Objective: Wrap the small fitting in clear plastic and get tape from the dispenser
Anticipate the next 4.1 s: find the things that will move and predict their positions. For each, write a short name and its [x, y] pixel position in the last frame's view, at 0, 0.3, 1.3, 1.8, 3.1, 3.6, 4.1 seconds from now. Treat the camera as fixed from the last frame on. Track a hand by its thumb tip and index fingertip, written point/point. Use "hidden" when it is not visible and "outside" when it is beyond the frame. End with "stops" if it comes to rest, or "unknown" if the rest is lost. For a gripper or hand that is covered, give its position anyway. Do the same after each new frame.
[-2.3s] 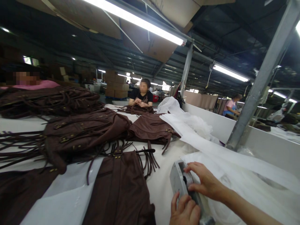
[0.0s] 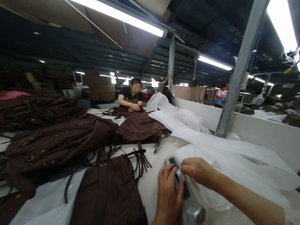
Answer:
left hand: [180, 181]/[179, 169] [180, 181]/[179, 169] [180, 181]/[179, 170] [180, 182]/[179, 171] [180, 184]/[179, 172] [182, 186]/[177, 170] [181, 188]/[176, 169]
right hand: [183, 173]/[183, 175] [183, 172]/[184, 175] [185, 168]/[182, 172] [185, 176]/[186, 178] [184, 168]/[182, 169] [186, 175]/[185, 177] [189, 183]/[187, 185]

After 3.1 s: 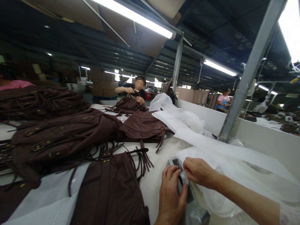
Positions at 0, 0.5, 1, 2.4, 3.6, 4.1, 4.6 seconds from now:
right hand: [188, 169]/[186, 171] [191, 177]/[189, 179] [193, 185]/[191, 186] outside outside outside outside

